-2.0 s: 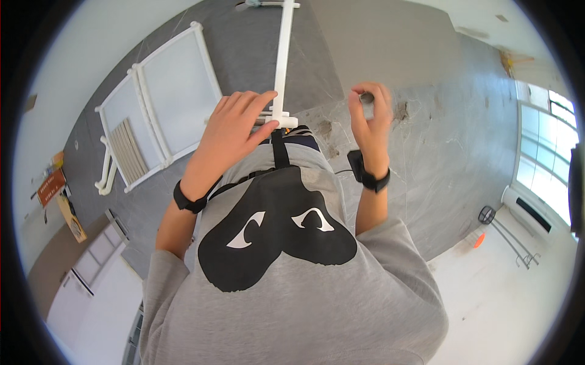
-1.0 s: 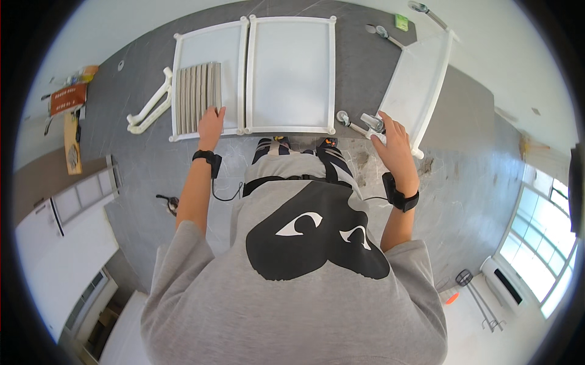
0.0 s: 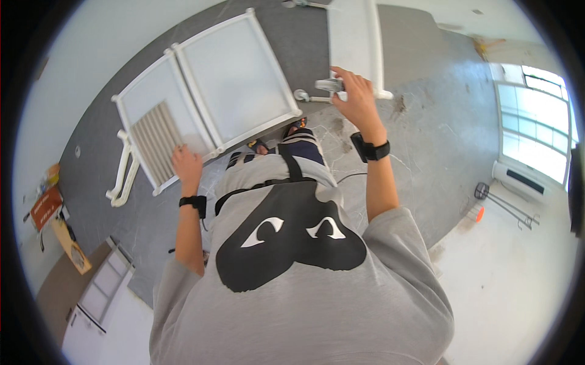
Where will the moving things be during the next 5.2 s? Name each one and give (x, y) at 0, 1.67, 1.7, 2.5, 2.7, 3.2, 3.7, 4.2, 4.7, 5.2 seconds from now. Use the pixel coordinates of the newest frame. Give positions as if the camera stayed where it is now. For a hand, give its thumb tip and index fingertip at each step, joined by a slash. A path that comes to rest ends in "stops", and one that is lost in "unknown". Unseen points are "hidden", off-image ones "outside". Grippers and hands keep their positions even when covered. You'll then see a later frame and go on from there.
caster wheel: (327, 85) hidden hidden (299, 87) (296, 87) (291, 88) (300, 79) (299, 83) (299, 86) (298, 90)
short metal sleeve tube: hidden hidden hidden (342, 88) (345, 88) (351, 89) (357, 90) (348, 87) stops
left hand: (194, 154)/(184, 143) (341, 91)/(341, 80) (336, 93)/(340, 79) (320, 99)/(320, 99) (332, 92)/(329, 84) (330, 89)/(318, 87) (338, 96)/(334, 85) (339, 79)/(323, 89) (341, 83)/(327, 81) (339, 79)/(323, 91)
right hand: (338, 94)/(334, 72) (355, 71)/(350, 86) (355, 70)/(351, 85) (349, 70)/(347, 86) (353, 69)/(350, 86) (348, 69)/(346, 84) (351, 69)/(346, 85) (347, 67)/(344, 83) stops

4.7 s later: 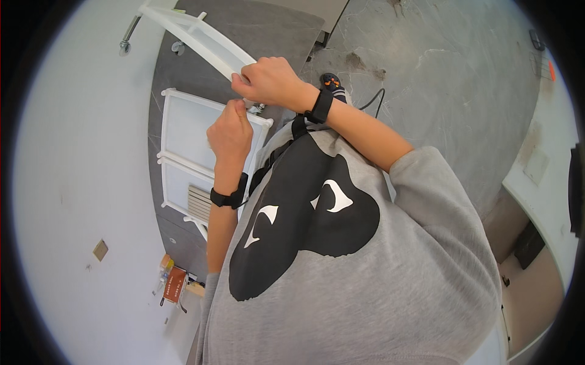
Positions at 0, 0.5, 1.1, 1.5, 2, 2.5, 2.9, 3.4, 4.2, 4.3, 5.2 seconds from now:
white plastic cart tray: (208, 46) (210, 53) (214, 53) (213, 56) (221, 67) stops
caster wheel: (216, 148) (220, 149) (225, 150) (228, 154) (220, 170) (244, 153) (257, 150) (266, 155) (268, 149) (264, 147) (262, 141)
short metal sleeve tube: (235, 118) (233, 120) (223, 134) (217, 142) (185, 187) (217, 179) (227, 176) (241, 172) (246, 165) (238, 167) (238, 167)
left hand: (243, 102)/(240, 104) (243, 95)/(240, 122) (234, 96)/(238, 119) (211, 128)/(226, 131) (165, 208)/(168, 177) (216, 192)/(201, 178) (224, 186)/(215, 175) (229, 172)/(235, 185) (235, 164)/(239, 164) (235, 174)/(229, 162) (238, 177)/(227, 168)
right hand: (236, 79)/(256, 86) (234, 84)/(253, 88) (233, 80)/(252, 84) (235, 75)/(251, 81) (221, 191)/(206, 166) (243, 171)/(248, 165) (257, 175)/(256, 164) (265, 174)/(253, 159) (270, 160)/(259, 148) (268, 162)/(257, 148) (264, 160)/(254, 149)

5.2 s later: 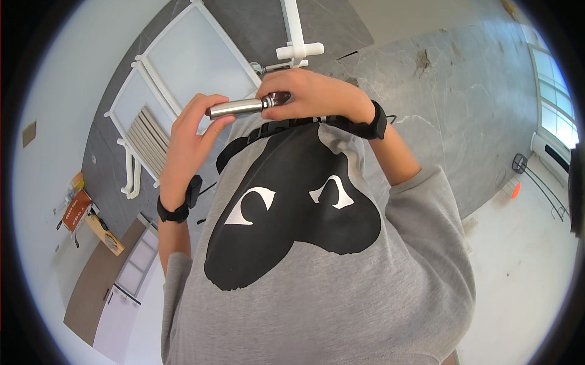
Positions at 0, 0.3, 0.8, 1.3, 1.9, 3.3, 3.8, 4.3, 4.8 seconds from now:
caster wheel: (278, 99) (279, 119) (270, 102) (270, 85) (270, 66) hidden hidden (227, 82) (223, 91)
short metal sleeve tube: (236, 109) (241, 134) (232, 113) (239, 101) (236, 108) (250, 112) (236, 120) (197, 126) (191, 125)
left hand: (229, 119)/(223, 102) (231, 146)/(228, 124) (228, 127)/(211, 118) (231, 115)/(226, 97) (228, 110)/(226, 106) (243, 123)/(239, 105) (233, 130)/(227, 120) (194, 132)/(194, 123) (190, 133)/(192, 127)
right hand: (268, 118)/(262, 102) (274, 141)/(270, 135) (265, 124)/(262, 108) (267, 100)/(268, 86) (263, 105)/(264, 92) (270, 117)/(275, 105) (258, 117)/(260, 107) (224, 118)/(222, 110) (214, 124)/(213, 115)

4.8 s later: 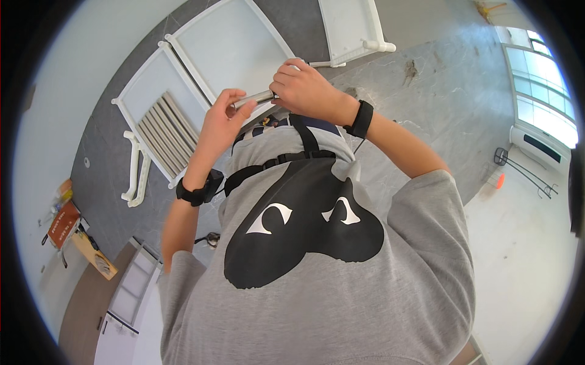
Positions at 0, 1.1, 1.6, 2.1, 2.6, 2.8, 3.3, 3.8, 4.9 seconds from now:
caster wheel: (297, 68) hidden hidden hidden hidden hidden hidden hidden (266, 84)
short metal sleeve tube: (252, 99) (239, 116) (246, 103) (244, 111) (240, 114) (240, 115) (247, 114) (251, 115) (235, 94)
left hand: (255, 106)/(250, 103) (243, 122)/(242, 125) (233, 107)/(234, 98) (235, 110)/(239, 111) (233, 110)/(236, 109) (243, 112)/(240, 98) (246, 111)/(245, 101) (253, 113)/(252, 108) (236, 99)/(226, 94)
right hand: (277, 101)/(280, 91) (270, 115)/(266, 106) (276, 98)/(274, 90) (272, 103)/(271, 96) (269, 107)/(261, 97) (271, 109)/(263, 99) (273, 108)/(269, 99) (277, 110)/(272, 98) (264, 88)/(265, 78)

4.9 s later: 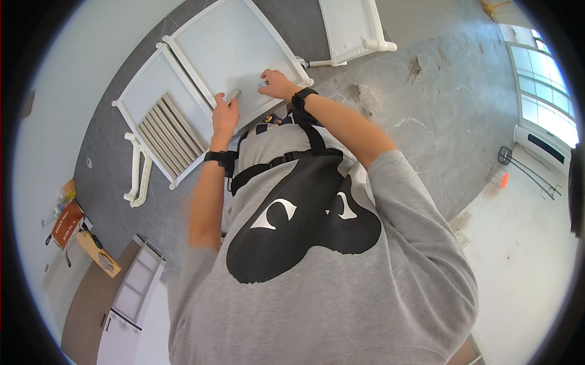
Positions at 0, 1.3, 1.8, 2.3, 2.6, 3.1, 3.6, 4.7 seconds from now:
white plastic cart tray: (350, 20) outside (484, 6) (469, 1) outside (472, 3) hidden (406, 2)
short metal sleeve tube: (232, 96) (253, 81) stops
caster wheel with metal stem: (312, 64) (388, 61) (475, 53) (487, 53) (494, 53) (448, 40) (277, 64) (278, 48)
caster wheel with metal stem: hidden hidden hidden hidden (522, 31) (512, 22) hidden (416, 37)
caster wheel with metal stem: hidden outside outside outside outside outside outside (345, 17)
left hand: (234, 100)/(224, 95) (388, 71)/(385, 59) (436, 67)/(425, 54) (431, 66)/(425, 51) (407, 69)/(409, 54) (367, 77)/(348, 66) (262, 85)/(262, 77) (378, 64)/(365, 53)
right hand: (262, 88)/(262, 78) (394, 26)/(398, 22) (432, 35)/(439, 42) (444, 47)/(445, 27) (434, 62)/(436, 44) (442, 68)/(447, 53) (443, 43)/(446, 32) (421, 15)/outside

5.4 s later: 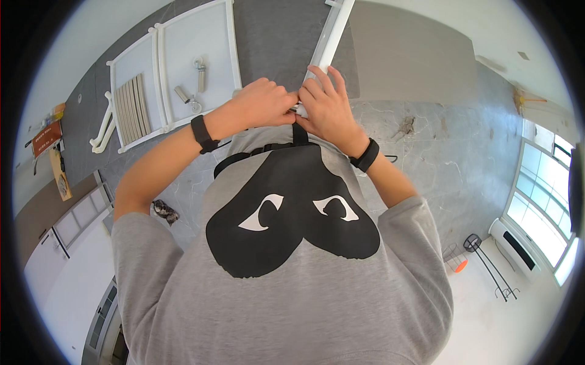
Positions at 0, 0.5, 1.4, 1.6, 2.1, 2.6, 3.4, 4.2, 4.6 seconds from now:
white plastic cart tray: (329, 41) (318, 38) (343, 38) (340, 38) (347, 42) (348, 17) (291, 18) (277, 24) (292, 17)
caster wheel with metal stem: (279, 107) (266, 111) (196, 57) (185, 54) (174, 63) stops
caster wheel with metal stem: hidden hidden (281, 91) (280, 90) (302, 85) (303, 71) (262, 108) (249, 115) (203, 96)
left hand: (289, 115)/(280, 105) (269, 121)/(258, 114) (200, 67)/(201, 60) (190, 70)/(189, 54) (299, 92)/(290, 86) (289, 69)/(290, 62) (249, 116)/(250, 107) (242, 130)/(242, 130) (249, 95)/(254, 87)
right hand: (297, 112)/(303, 98) (279, 119)/(283, 104) (331, 103)/(334, 95) (327, 98)/(329, 83) (341, 52)/(362, 19) (322, 81)/(331, 71) (283, 106)/(288, 94) (271, 109)/(276, 97) (288, 102)/(286, 85)

